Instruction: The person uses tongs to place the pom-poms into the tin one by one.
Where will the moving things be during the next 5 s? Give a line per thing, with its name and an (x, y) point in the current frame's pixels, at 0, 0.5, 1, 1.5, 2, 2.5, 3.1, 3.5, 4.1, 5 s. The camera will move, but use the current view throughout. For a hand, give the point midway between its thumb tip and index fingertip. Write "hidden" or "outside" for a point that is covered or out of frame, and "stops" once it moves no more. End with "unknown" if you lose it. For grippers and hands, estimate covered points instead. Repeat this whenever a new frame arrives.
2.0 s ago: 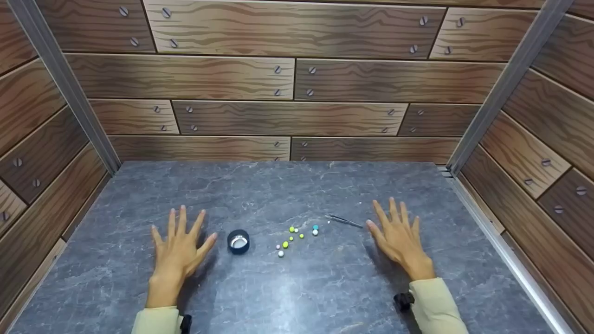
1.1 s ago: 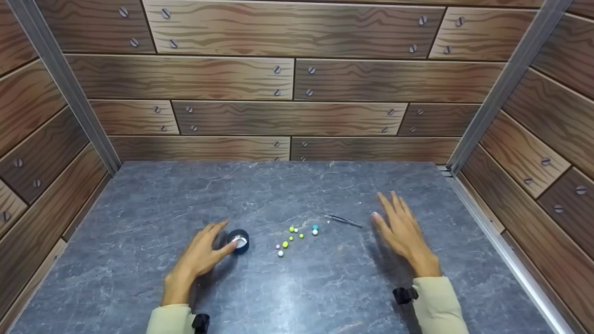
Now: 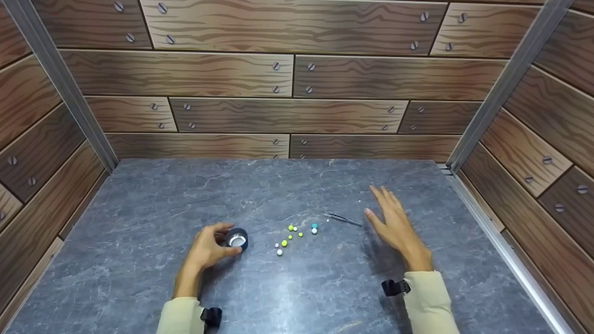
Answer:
right hand: (375, 202) (373, 204) (372, 206) (369, 207) (365, 208) (356, 216) (350, 218) (348, 220) (349, 220) (341, 220)

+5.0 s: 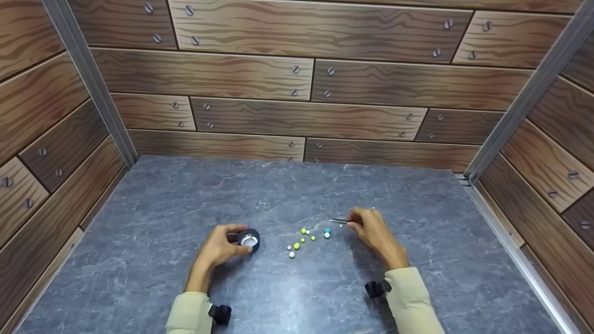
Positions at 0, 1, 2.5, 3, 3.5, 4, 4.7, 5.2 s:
metal tweezers: (347, 221) (351, 230) (347, 231) (345, 232) (344, 233) (337, 230) (310, 230) (290, 230)
white pom-pom: (327, 235) (327, 235) (327, 235) (327, 235) (326, 236) (319, 234) (291, 234) (272, 235)
right hand: (355, 226) (356, 233) (355, 234) (353, 235) (354, 234) (346, 233) (320, 231) (301, 231)

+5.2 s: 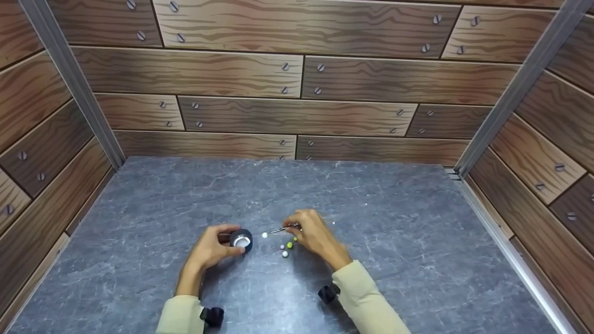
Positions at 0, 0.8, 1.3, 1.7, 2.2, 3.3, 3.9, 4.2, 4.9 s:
metal tweezers: (282, 229) (268, 231) (264, 233) (264, 233) (278, 223) (317, 222) (335, 224) (337, 227) (336, 229)
white pom-pom: (265, 235) (252, 236) (248, 237) (235, 243) (235, 243) (235, 243) (235, 243) (235, 243) hidden
right hand: (294, 230) (280, 231) (276, 233) (279, 233) (286, 226) (321, 225) (338, 227) (339, 229) (340, 232)

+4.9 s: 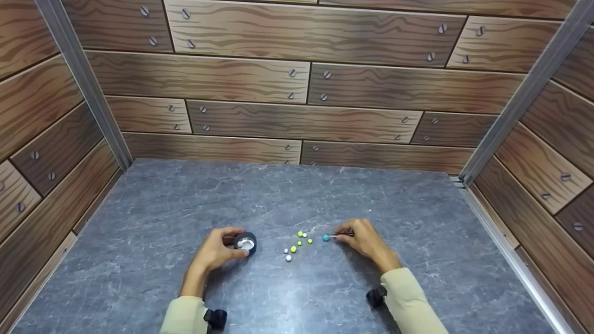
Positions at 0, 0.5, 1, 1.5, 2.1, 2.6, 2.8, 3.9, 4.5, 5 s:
metal tweezers: (340, 235) (341, 235) (338, 230) (328, 229) (317, 229) (306, 227) (299, 227) (278, 232) (270, 234) (263, 236)
blue pom-pom: (326, 238) (328, 238) (324, 234) (314, 232) (303, 232) (291, 232) (285, 231) (264, 236) (255, 237) (246, 247)
right hand: (343, 238) (345, 237) (342, 233) (332, 232) (321, 233) (310, 231) (304, 230) (283, 234) (275, 236) (272, 238)

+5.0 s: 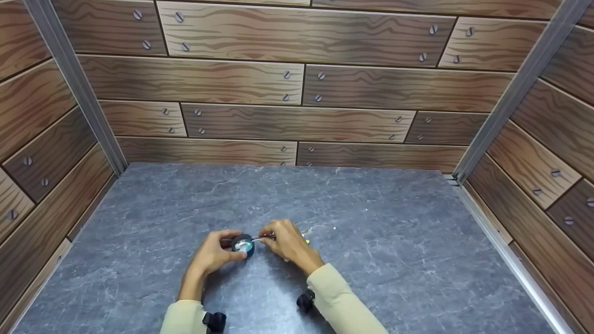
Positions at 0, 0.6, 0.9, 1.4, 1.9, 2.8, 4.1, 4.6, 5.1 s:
metal tweezers: (261, 238) (268, 236) (281, 233) (295, 236) (301, 241) (304, 247) (303, 252) (302, 251) (299, 247)
right hand: (269, 240) (275, 237) (286, 235) (300, 239) (305, 245) (308, 251) (306, 255) (306, 256) (303, 251)

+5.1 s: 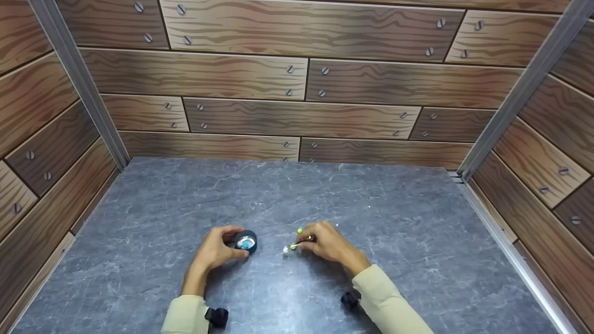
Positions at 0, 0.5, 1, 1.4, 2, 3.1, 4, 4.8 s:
metal tweezers: (301, 243) (291, 235) (280, 231) (273, 232) (267, 232) (295, 232) (306, 241) (308, 242)
white pom-pom: (286, 250) (276, 241) (264, 236) (257, 237) (251, 243) stops
right hand: (305, 247) (297, 239) (286, 234) (279, 234) (274, 235) (300, 234) (309, 243) (312, 246)

